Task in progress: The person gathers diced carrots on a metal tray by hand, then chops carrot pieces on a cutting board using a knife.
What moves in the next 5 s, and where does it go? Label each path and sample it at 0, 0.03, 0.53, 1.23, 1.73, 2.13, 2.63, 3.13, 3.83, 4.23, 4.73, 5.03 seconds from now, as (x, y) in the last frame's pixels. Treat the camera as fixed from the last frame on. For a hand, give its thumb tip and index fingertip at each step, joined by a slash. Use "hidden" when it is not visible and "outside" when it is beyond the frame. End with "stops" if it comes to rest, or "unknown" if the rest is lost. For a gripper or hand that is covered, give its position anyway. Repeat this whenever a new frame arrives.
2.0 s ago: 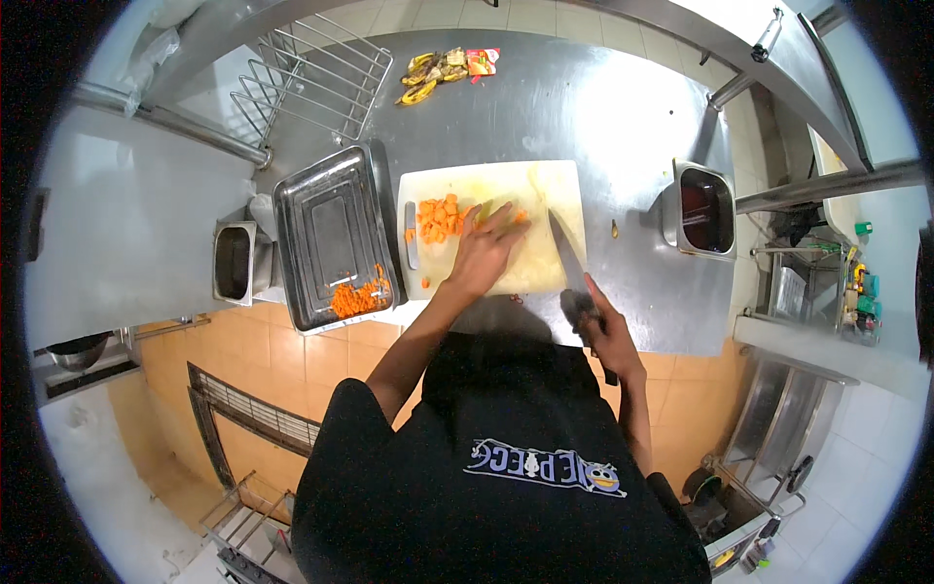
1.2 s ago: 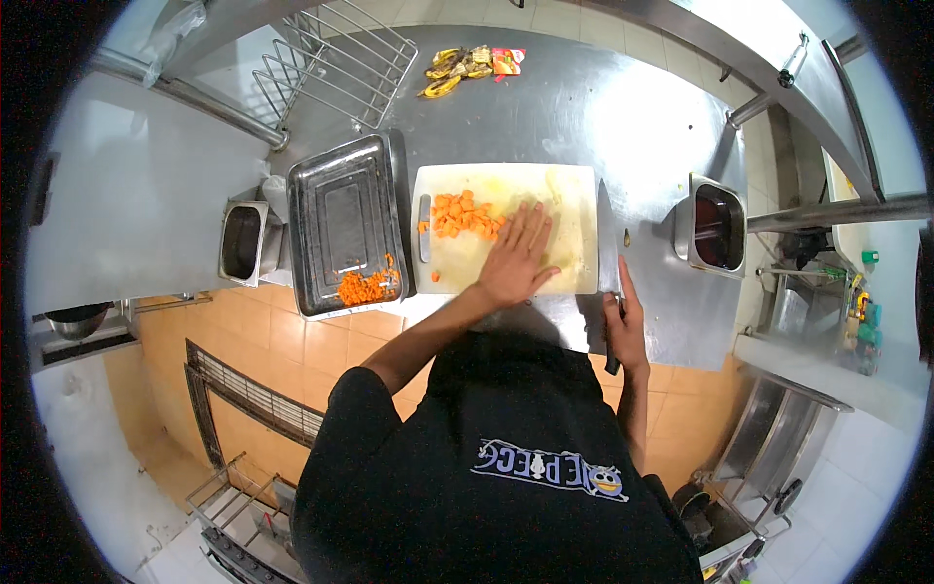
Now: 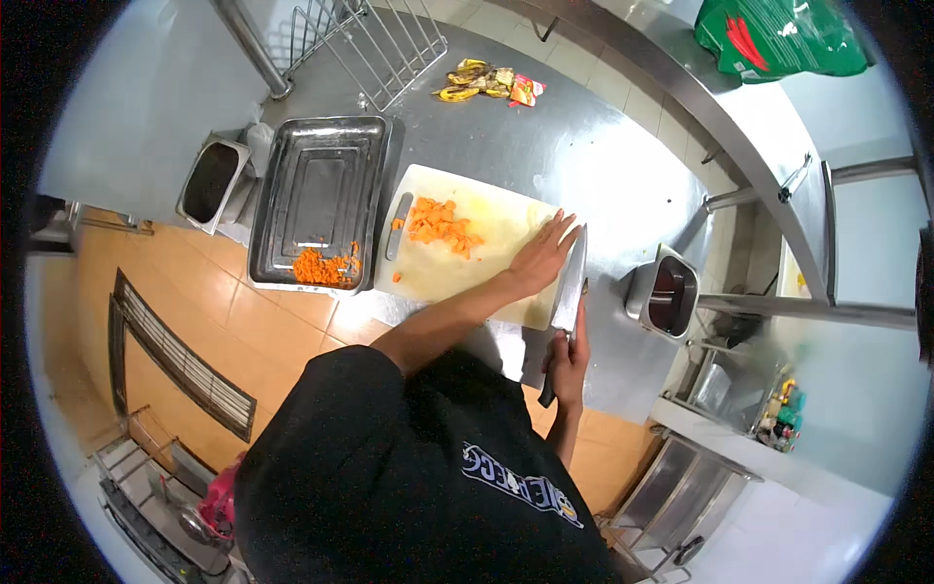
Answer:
kitchen knife with black handle: (566, 304) (565, 305) (531, 304) (540, 294) (520, 287) (514, 282) (521, 299) (513, 291) (514, 269) stops
left hand: (551, 253)/(575, 225) (549, 254)/(575, 230) (497, 236)/(523, 232) (472, 262)/(471, 257) (498, 250)/(496, 248) (500, 249)/(497, 249) (499, 251)/(495, 248) (500, 251)/(496, 246) (498, 251)/(497, 247) (501, 254)/(501, 248) (485, 246)/(487, 238) (489, 249)/(491, 244)
right hand: (557, 331)/(579, 299) (557, 332)/(579, 300) (536, 353)/(546, 312) (536, 332)/(552, 298) (515, 328)/(532, 292) (512, 327)/(525, 287) (521, 351)/(533, 307) (513, 337)/(524, 297) (514, 311)/(525, 275) (516, 312)/(528, 275) (511, 315)/(526, 278) (507, 313)/(520, 278)

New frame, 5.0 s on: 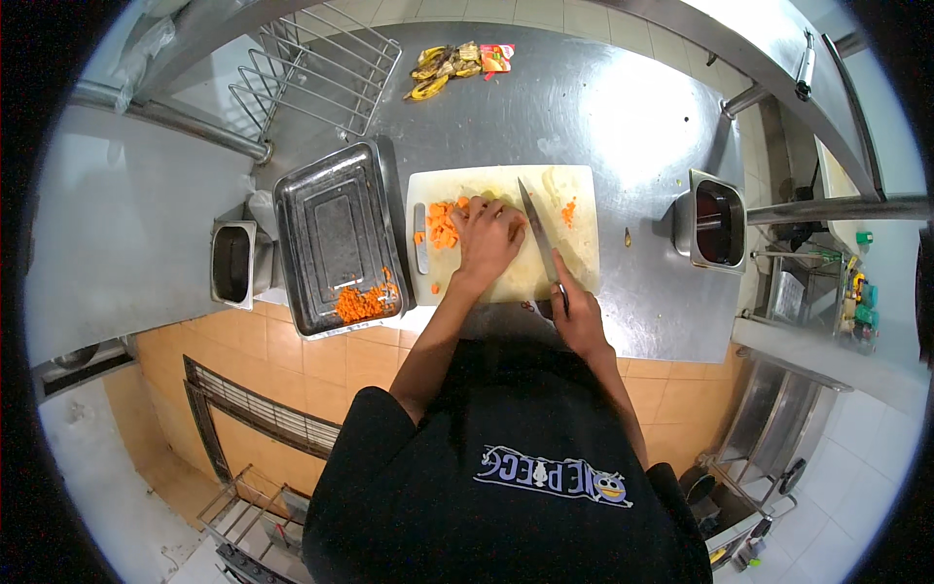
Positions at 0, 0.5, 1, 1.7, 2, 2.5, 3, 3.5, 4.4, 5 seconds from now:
kitchen knife with black handle: (544, 245) (542, 247) (542, 248) (563, 265) (554, 255) (552, 258) (554, 263) (549, 245) (549, 250) (543, 243)
small carrot slice: hidden hidden hidden (504, 224) (504, 222) (525, 219) (526, 218) (523, 221) hidden hidden
left hand: (519, 229)/(520, 223) (521, 228)/(521, 224) (520, 227)/(519, 223) (494, 231)/(494, 223) (500, 228)/(498, 222) (524, 221)/(519, 215) (526, 220)/(520, 215) (525, 222)/(521, 217) (521, 224)/(517, 220) (518, 224)/(516, 220)
right hand: (556, 289)/(558, 250) (553, 292)/(555, 251) (558, 296)/(555, 255) (571, 305)/(574, 266) (564, 304)/(567, 261) (562, 301)/(565, 260) (566, 309)/(565, 267) (561, 291)/(559, 248) (559, 293)/(561, 252) (554, 284)/(553, 243)

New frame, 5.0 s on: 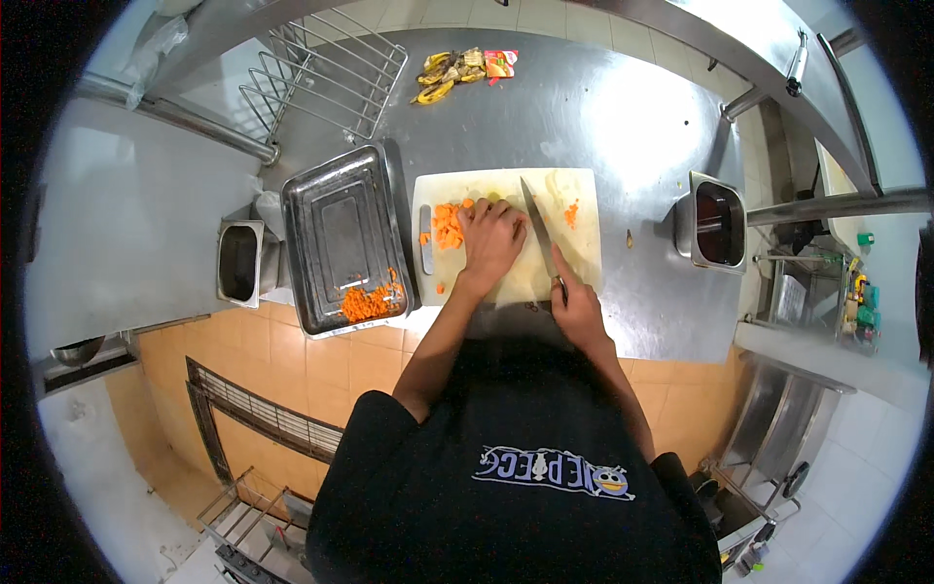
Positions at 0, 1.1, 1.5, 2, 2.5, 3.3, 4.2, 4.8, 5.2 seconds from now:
kitchen knife with black handle: (546, 244) (560, 250) (556, 257) (565, 264) (561, 272) (553, 257) (538, 242) (563, 276) (557, 276)
small carrot slice: hidden (504, 226) (501, 227) (528, 218) hidden hidden hidden hidden hidden
left hand: (521, 226)/(519, 222) (500, 232)/(499, 224) (500, 231)/(498, 222) (521, 225)/(522, 218) (518, 241)/(522, 220) (517, 248)/(524, 222) (509, 249)/(517, 218) stops
right hand: (556, 285)/(556, 244) (572, 295)/(573, 253) (566, 301)/(569, 258) (574, 306)/(576, 265) (573, 318)/(573, 275) (567, 302)/(560, 263) (552, 288)/(546, 247) (578, 319)/(572, 279) (571, 318)/(566, 279)

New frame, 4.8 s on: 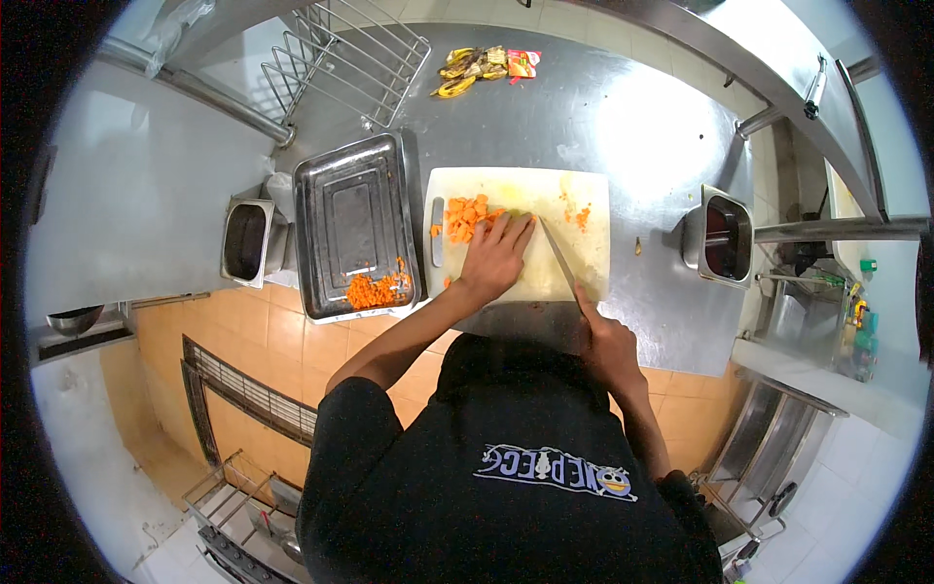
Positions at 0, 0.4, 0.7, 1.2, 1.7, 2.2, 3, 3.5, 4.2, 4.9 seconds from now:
kitchen knife with black handle: (571, 279) (564, 278) (571, 271) (561, 275) (557, 278) (555, 281) (554, 259) (555, 281) (560, 275) (582, 291)
left hand: (517, 252)/(528, 219) (520, 250)/(527, 220) (519, 243)/(526, 223) (519, 228)/(520, 222) (521, 229)/(522, 221) (524, 231)/(523, 225) (522, 231)/(520, 227) (524, 232)/(521, 228) (513, 232)/(512, 227) (543, 249)/(544, 231)
right hand: (582, 322)/(579, 282) (575, 321)/(573, 283) (580, 319)/(582, 277) (569, 326)/(573, 281) (566, 331)/(569, 283) (566, 330)/(566, 286) (564, 306)/(566, 261) (568, 330)/(566, 287) (571, 318)/(572, 275) (593, 337)/(592, 302)

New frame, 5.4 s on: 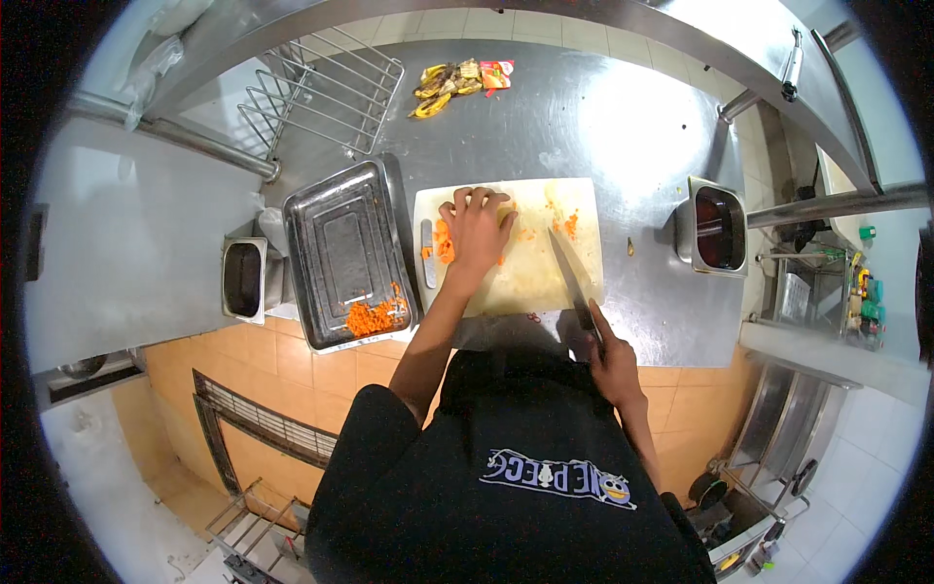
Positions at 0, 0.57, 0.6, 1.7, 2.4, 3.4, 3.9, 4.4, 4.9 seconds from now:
kitchen knife with black handle: (578, 293) (561, 266) (561, 267) (568, 266) (571, 267) (568, 279) stops
left hand: (511, 214)/(506, 208) (517, 216)/(516, 211) (517, 216)/(516, 210) (516, 215)/(516, 212) (516, 225)/(519, 209) (527, 242)/(527, 233) (528, 242)/(525, 236) stops
right hand: (591, 339)/(594, 301) (578, 305)/(571, 269) (577, 304)/(571, 268) (581, 304)/(574, 263) (583, 304)/(578, 267) (578, 322)/(581, 284) (570, 329)/(572, 287) stops

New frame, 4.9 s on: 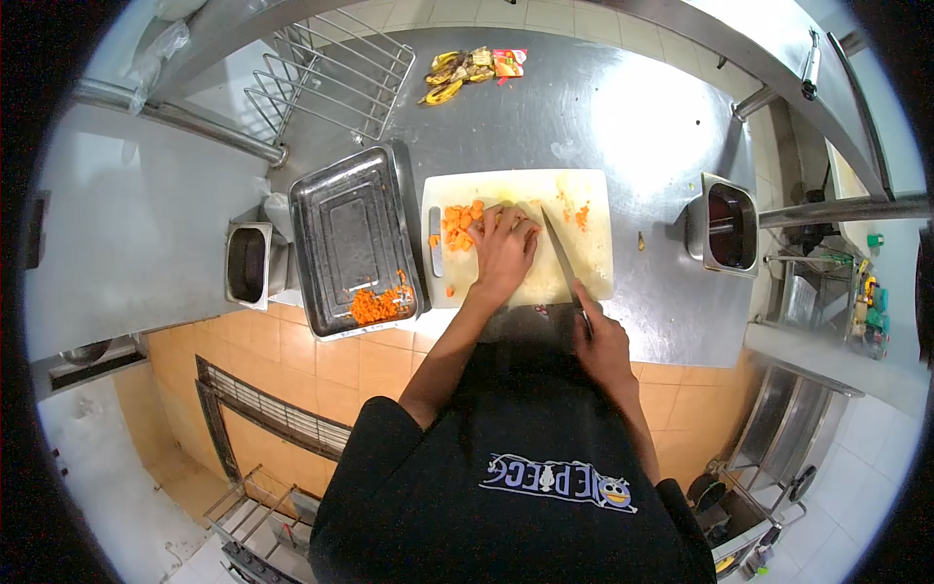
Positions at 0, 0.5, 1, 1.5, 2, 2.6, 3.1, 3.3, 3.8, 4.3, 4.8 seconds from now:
left hand: (534, 237)/(533, 231) (533, 237)/(531, 229) (534, 238)/(531, 231) (537, 236)/(532, 228) (532, 240)/(531, 235) (511, 250)/(509, 240) (526, 232)/(525, 223) (529, 228)/(526, 223) (520, 225)/(517, 222) (517, 225)/(502, 205) (515, 227)/(509, 221)
right hand: (578, 321)/(578, 279) (578, 328)/(578, 285) (578, 329)/(577, 285) (578, 328)/(577, 284) (589, 322)/(592, 282) (583, 306)/(582, 271) (569, 310)/(574, 272) (571, 314)/(571, 277) (592, 339)/(585, 299) (580, 317)/(571, 277) (588, 312)/(579, 273)

